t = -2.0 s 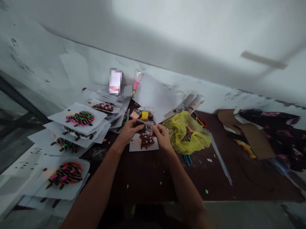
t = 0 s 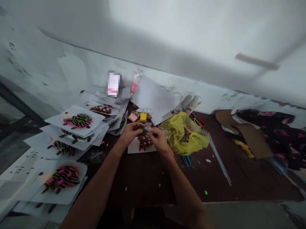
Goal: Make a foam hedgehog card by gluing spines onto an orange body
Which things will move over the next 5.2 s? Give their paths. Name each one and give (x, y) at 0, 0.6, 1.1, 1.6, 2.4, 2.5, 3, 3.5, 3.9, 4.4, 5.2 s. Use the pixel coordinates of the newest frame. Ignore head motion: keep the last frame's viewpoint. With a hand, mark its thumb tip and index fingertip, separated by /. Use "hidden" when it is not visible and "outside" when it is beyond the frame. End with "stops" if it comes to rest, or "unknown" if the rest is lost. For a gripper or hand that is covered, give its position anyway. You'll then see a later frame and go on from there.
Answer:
black clay in clear wrapper: (142, 128) (143, 129) (141, 129) (141, 128) (139, 130) (138, 128) (134, 124) (142, 117) (140, 120) (137, 123) (137, 123)
left hand: (146, 130)/(144, 127) (147, 131)/(145, 129) (146, 132)/(143, 128) (146, 131)/(142, 127) (145, 132)/(143, 129) (144, 131)/(143, 128) (142, 125)/(139, 120) (146, 116)/(145, 109) (148, 124)/(147, 125) (151, 132)/(152, 136) (147, 133)/(146, 128)
right hand: (148, 133)/(144, 131) (148, 132)/(146, 134) (148, 133)/(145, 132) (148, 132)/(145, 132) (150, 132)/(149, 133) (154, 130)/(152, 129) (152, 130)/(150, 131) (150, 131)/(151, 135) (152, 130)/(150, 128) (146, 134)/(148, 131) (147, 133)/(149, 126)

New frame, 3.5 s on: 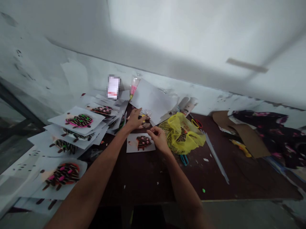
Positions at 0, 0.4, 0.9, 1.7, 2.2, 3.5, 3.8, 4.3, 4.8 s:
black clay in clear wrapper: (140, 118) (138, 120) (136, 123) stops
left hand: (144, 117)/(143, 110) (146, 123)/(146, 125) (149, 131)/(150, 135) (145, 132)/(144, 128) (144, 126)/(152, 132) (145, 130)/(142, 132) (143, 129)/(140, 131) (144, 131)/(142, 138) (129, 134)/(134, 132)
right hand: (148, 130)/(149, 134) (150, 129)/(148, 128) (144, 134)/(147, 130) (145, 132)/(147, 125) (143, 134)/(147, 125) (151, 127)/(150, 133) (145, 133)/(145, 132) (142, 134)/(141, 135) (138, 141)/(136, 142)

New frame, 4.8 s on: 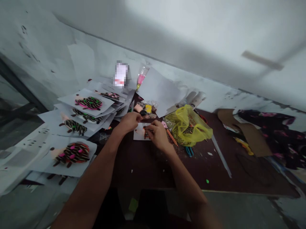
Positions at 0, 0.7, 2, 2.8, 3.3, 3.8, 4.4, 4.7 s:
left hand: (137, 122)/(142, 121) (136, 134)/(144, 125) (136, 133)/(143, 128) (136, 133)/(143, 127) (136, 124)/(143, 122) (134, 123)/(137, 124) stops
right hand: (146, 129)/(143, 130) (145, 130)/(144, 131) (144, 130)/(143, 130) (145, 131)/(143, 134) (161, 124)/(158, 123) (162, 127)/(162, 129) (161, 130)/(160, 131) (160, 129)/(159, 131)

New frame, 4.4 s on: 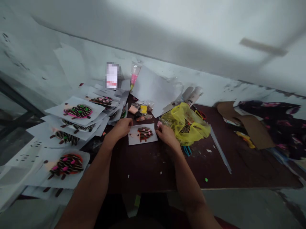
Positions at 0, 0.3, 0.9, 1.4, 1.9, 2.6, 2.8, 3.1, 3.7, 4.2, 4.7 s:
white card with hedgehog: (143, 134) (143, 134) (145, 132) (143, 133) (143, 130) (127, 99) (117, 94) (102, 95) (104, 99) stops
left hand: (127, 126)/(132, 127) (128, 126)/(133, 127) (130, 125)/(134, 126) (130, 124)/(133, 124) (132, 121)/(134, 122) (139, 126)/(145, 128) (142, 128)/(146, 131) unknown
right hand: (157, 130)/(157, 131) (157, 130)/(156, 131) (157, 128)/(157, 129) (157, 129)/(156, 130) (155, 127)/(156, 128) (140, 100)/(138, 99) (129, 96)/(127, 94) (116, 97)/(113, 96) (126, 100)/(124, 96) (151, 119)/(148, 113) (153, 118)/(152, 120)

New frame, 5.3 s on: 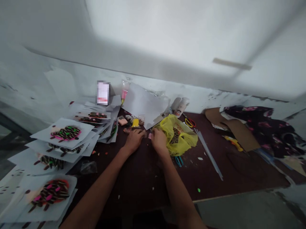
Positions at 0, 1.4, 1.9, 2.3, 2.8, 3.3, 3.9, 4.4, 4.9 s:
pink clay in clear wrapper: (151, 135) (139, 128) stops
blank white paper sheet: hidden (152, 112) (152, 105) (140, 122) (129, 146) (131, 151) (133, 147) stops
left hand: (142, 135)/(146, 133) (134, 131)/(137, 127) (135, 132)/(138, 127) (127, 117)/(132, 118) (123, 141)/(126, 137) (121, 149)/(124, 141) (121, 154)/(124, 153) (121, 148)/(120, 151) (121, 147)/(120, 149)
right hand: (153, 133)/(152, 132) (156, 117)/(156, 112) (161, 111)/(160, 110) (153, 128)/(150, 127) (148, 136)/(144, 138) (145, 152)/(139, 149) (143, 152)/(143, 154) (145, 145)/(147, 146) (147, 143)/(148, 145)

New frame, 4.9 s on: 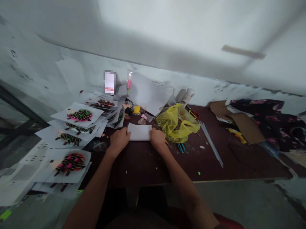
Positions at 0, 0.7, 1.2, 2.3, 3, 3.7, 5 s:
left hand: (128, 132)/(127, 135) (142, 140)/(142, 132) (138, 140)/(140, 131) (135, 138)/(135, 129) (134, 132)/(132, 132) (134, 127)/(137, 126) (137, 135)/(139, 130)
right hand: (151, 131)/(153, 132) (151, 131)/(152, 131) (137, 137)/(138, 128) (141, 138)/(145, 127) (141, 138)/(142, 133) (149, 129)/(148, 125) (146, 134)/(150, 128)

